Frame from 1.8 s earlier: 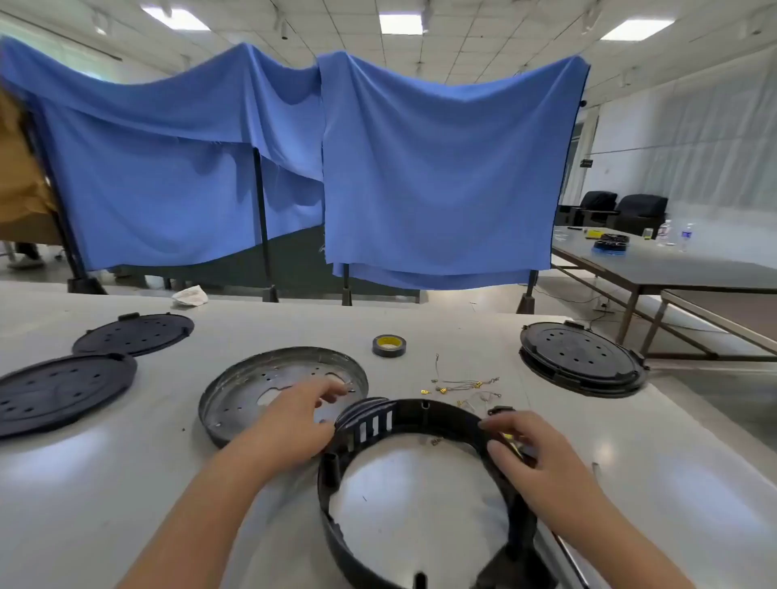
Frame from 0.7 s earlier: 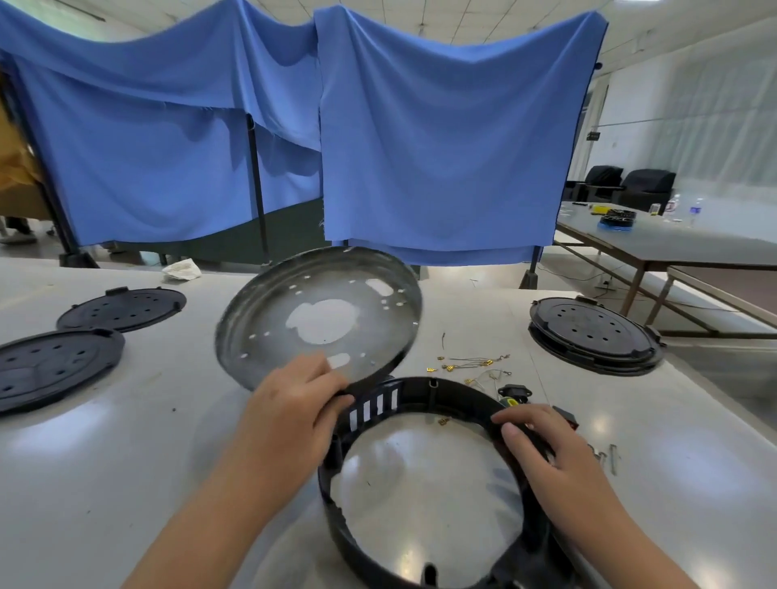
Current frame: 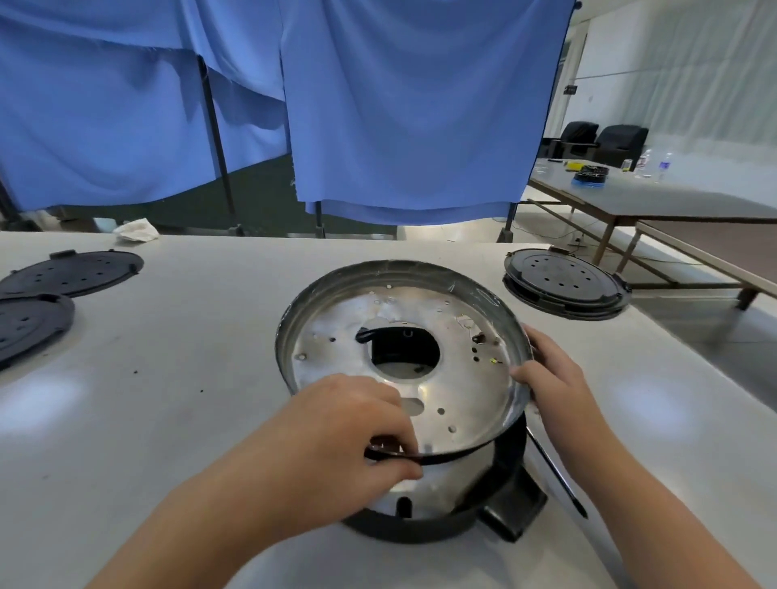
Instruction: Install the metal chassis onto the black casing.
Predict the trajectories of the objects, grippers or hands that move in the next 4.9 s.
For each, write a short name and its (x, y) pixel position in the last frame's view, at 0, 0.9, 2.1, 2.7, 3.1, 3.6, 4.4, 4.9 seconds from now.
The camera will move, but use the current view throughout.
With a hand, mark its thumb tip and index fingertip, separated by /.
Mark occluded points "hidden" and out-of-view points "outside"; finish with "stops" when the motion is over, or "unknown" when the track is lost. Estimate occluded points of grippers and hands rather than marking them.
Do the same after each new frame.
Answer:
round perforated metal chassis: (404, 357) (395, 402) (400, 404) (406, 402) (403, 411) (398, 417) stops
black plastic ring casing: (416, 471) (416, 471) (416, 471) (416, 471) (416, 471) (416, 471) (392, 472) (396, 471)
left hand: (426, 470)/(419, 460) (376, 369)/(366, 371) (295, 337)/(302, 360) (308, 343)/(317, 360) (307, 351)/(303, 370) (299, 391)/(306, 386) (310, 328)/(323, 356) (316, 329)/(336, 357)
right hand: (515, 377)/(493, 324) (508, 420)/(465, 344) (507, 398)/(487, 326) (517, 394)/(497, 326) (512, 395)/(492, 332) (498, 394)/(485, 338) (505, 346)/(465, 359) (484, 375)/(474, 356)

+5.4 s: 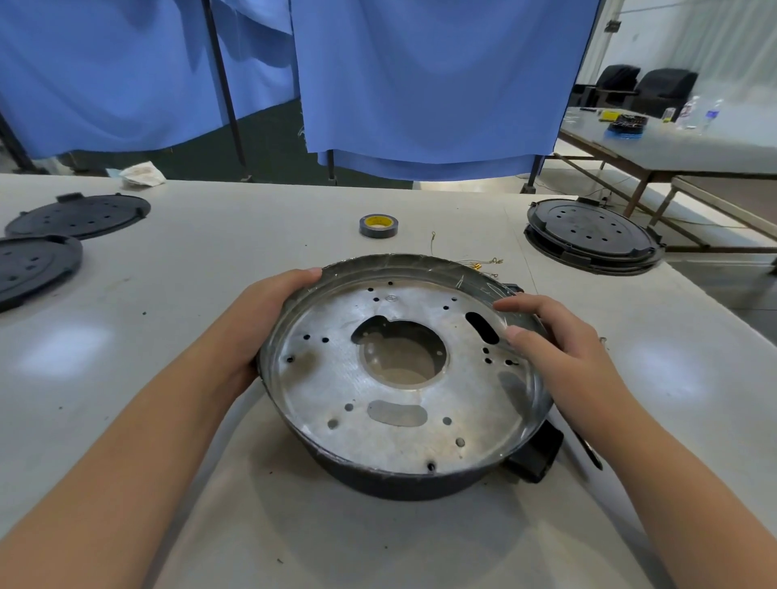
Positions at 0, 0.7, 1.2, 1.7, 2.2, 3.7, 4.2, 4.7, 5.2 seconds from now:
round perforated metal chassis: (403, 362) (397, 376) (394, 369) (421, 310) (422, 310) (418, 311) (428, 306) (437, 308) (441, 288)
left hand: (321, 272)/(346, 284) (307, 314)/(322, 298) (310, 324)/(318, 304) (322, 306)/(321, 281) (325, 302)/(323, 275) (323, 298)/(323, 275) (325, 292)/(323, 260) (333, 291)/(319, 254) (329, 277)/(314, 237)
right hand: (507, 330)/(489, 302) (503, 333)/(511, 301) (488, 381)/(498, 366) (516, 273)/(521, 263) (517, 276)/(526, 256) (512, 279)/(522, 260) (520, 279)/(541, 255) (526, 281)/(537, 249) (536, 268)/(552, 234)

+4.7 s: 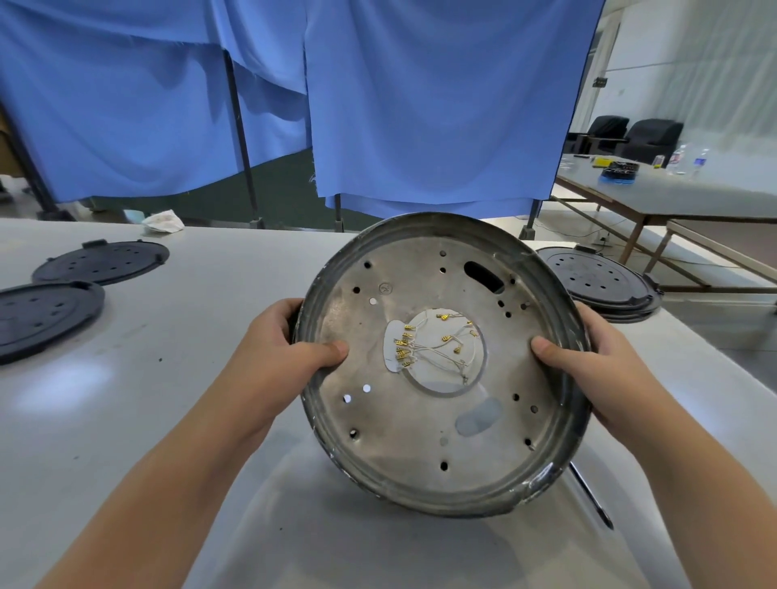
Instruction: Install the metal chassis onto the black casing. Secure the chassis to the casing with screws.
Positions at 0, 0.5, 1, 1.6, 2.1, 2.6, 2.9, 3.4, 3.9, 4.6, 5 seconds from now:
round perforated metal chassis: (443, 361) (447, 342) (442, 343) (416, 385) (399, 403) (394, 397) (396, 397) (400, 407) stops
black plastic ring casing: hidden hidden hidden (415, 433) (400, 456) (394, 447) (397, 446) stops
small silver screw: hidden hidden hidden hidden hidden hidden hidden hidden (592, 406) (585, 394) (578, 391)
left hand: (344, 343)/(332, 308) (341, 331)/(329, 293) (334, 334)/(325, 295) (319, 372)/(319, 362) (310, 391)/(309, 384) (381, 358)/(369, 292) (492, 518)/(476, 463) (470, 500)/(460, 465) (467, 502)/(464, 458) (459, 499)/(469, 458) (460, 498)/(468, 458)
right hand: (528, 334)/(536, 305) (537, 323)/(550, 293) (538, 326)/(548, 296) (503, 380)/(506, 368) (492, 410)/(497, 395) (482, 405)/(493, 391) (482, 403)/(493, 387) (535, 359)/(542, 378) (603, 410)/(594, 407) (582, 384)/(581, 385) (591, 389)/(585, 386)

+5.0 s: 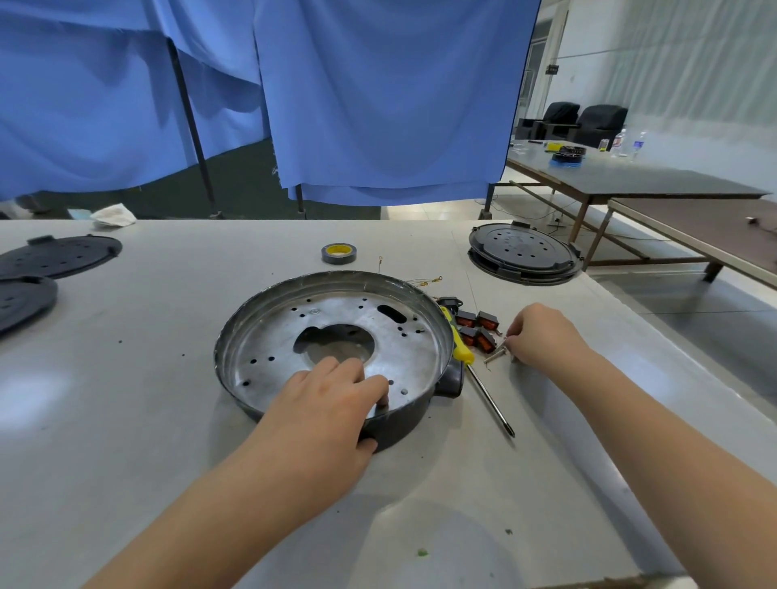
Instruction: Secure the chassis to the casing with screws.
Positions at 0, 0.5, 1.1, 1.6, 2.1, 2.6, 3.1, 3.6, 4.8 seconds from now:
round perforated metal chassis: (336, 349) (335, 350) (337, 350) (341, 351) (338, 343) (339, 347) (339, 351) (346, 299) (332, 285)
black plastic ring casing: (341, 389) (340, 392) (339, 394) (341, 396) (340, 386) (340, 389) (342, 389) (340, 350) (328, 327)
small silver screw: (505, 342) hidden hidden hidden hidden hidden (419, 441) (381, 414) (381, 356)
left hand: (390, 421)/(396, 390) (375, 425)/(396, 387) (359, 396)/(362, 354) (366, 415)/(348, 379) (392, 461)/(400, 372) (370, 418)/(400, 362) (373, 422)/(415, 350) (359, 388)/(414, 326) (356, 354)/(376, 314)
right hand: (515, 340)/(511, 338) (467, 357)/(472, 359) (448, 406)/(444, 397) (427, 434)/(427, 427) (425, 440)/(425, 433) (421, 445)/(425, 446) (412, 449)/(416, 441) (379, 427)/(374, 423) (377, 362)/(368, 358)

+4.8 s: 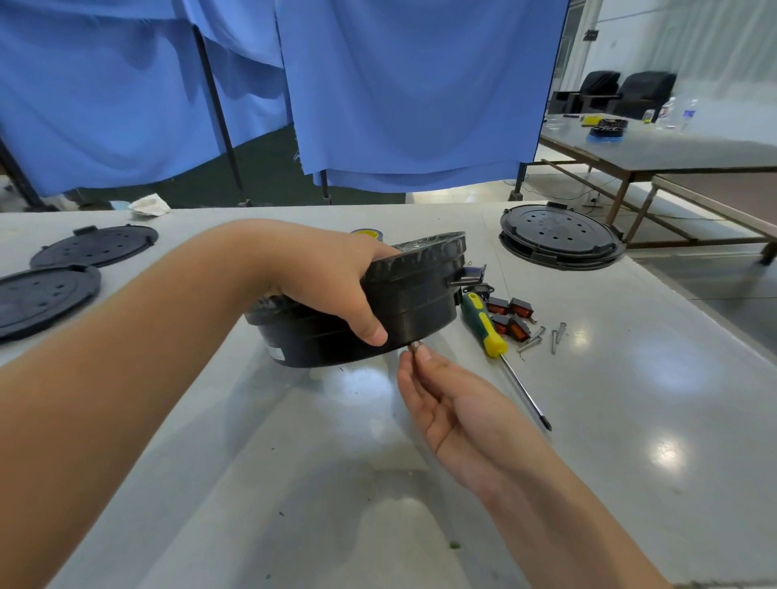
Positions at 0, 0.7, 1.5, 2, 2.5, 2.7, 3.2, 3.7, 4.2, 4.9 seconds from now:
round perforated metal chassis: (361, 273) (357, 262) (366, 321) (362, 326) (361, 324) (372, 311) (389, 309) stops
black plastic ring casing: (357, 316) (360, 304) (370, 357) (366, 367) (365, 363) (373, 357) stops
small silver screw: (412, 346) (404, 332) hidden hidden hidden hidden hidden hidden hidden hidden
left hand: (386, 344)/(406, 302) (381, 332)/(399, 287) (424, 399)/(452, 334) (309, 411)/(278, 409) (347, 389)/(386, 393) (373, 361)/(410, 365) (384, 363)/(412, 370) (390, 390)/(411, 382) (368, 393)/(398, 387) (352, 372)/(400, 377)
right hand: (407, 352)/(398, 348) (408, 329)/(385, 329) (430, 356)/(389, 413) (422, 372)/(384, 424) (427, 363)/(383, 412) (422, 366)/(378, 414) (406, 364)/(394, 414) (425, 377)/(399, 419) (435, 394)/(431, 405) (436, 341)/(411, 358)

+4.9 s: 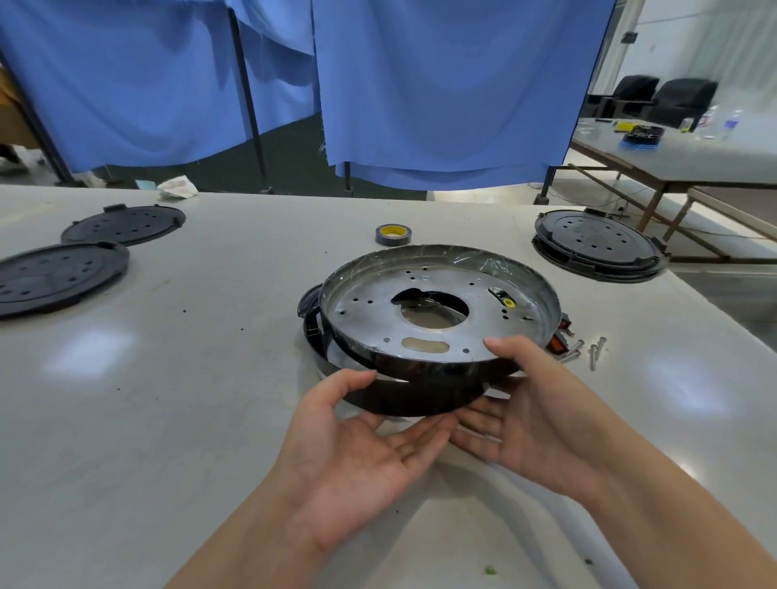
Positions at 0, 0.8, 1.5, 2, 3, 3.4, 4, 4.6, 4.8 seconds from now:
round perforated metal chassis: (438, 311) (439, 310) (460, 236) (436, 269) (423, 282) stops
black plastic ring casing: (409, 358) (411, 359) (415, 262) (416, 295) (419, 320) stops
left hand: (389, 375)/(434, 384) (412, 388)/(443, 378) (407, 334)/(440, 325) (404, 353)/(436, 348) (414, 335)/(439, 352) (406, 320)/(436, 351) (411, 324)/(434, 346) (413, 323)/(432, 346) (418, 318)/(432, 342)
right hand: (482, 350)/(447, 364) (455, 349)/(442, 316) (450, 333)/(436, 323) (450, 342)/(433, 343) (447, 347)/(431, 341) (446, 347)/(428, 340) (447, 352)/(430, 340) (451, 366)/(447, 348) (447, 364)/(443, 346)

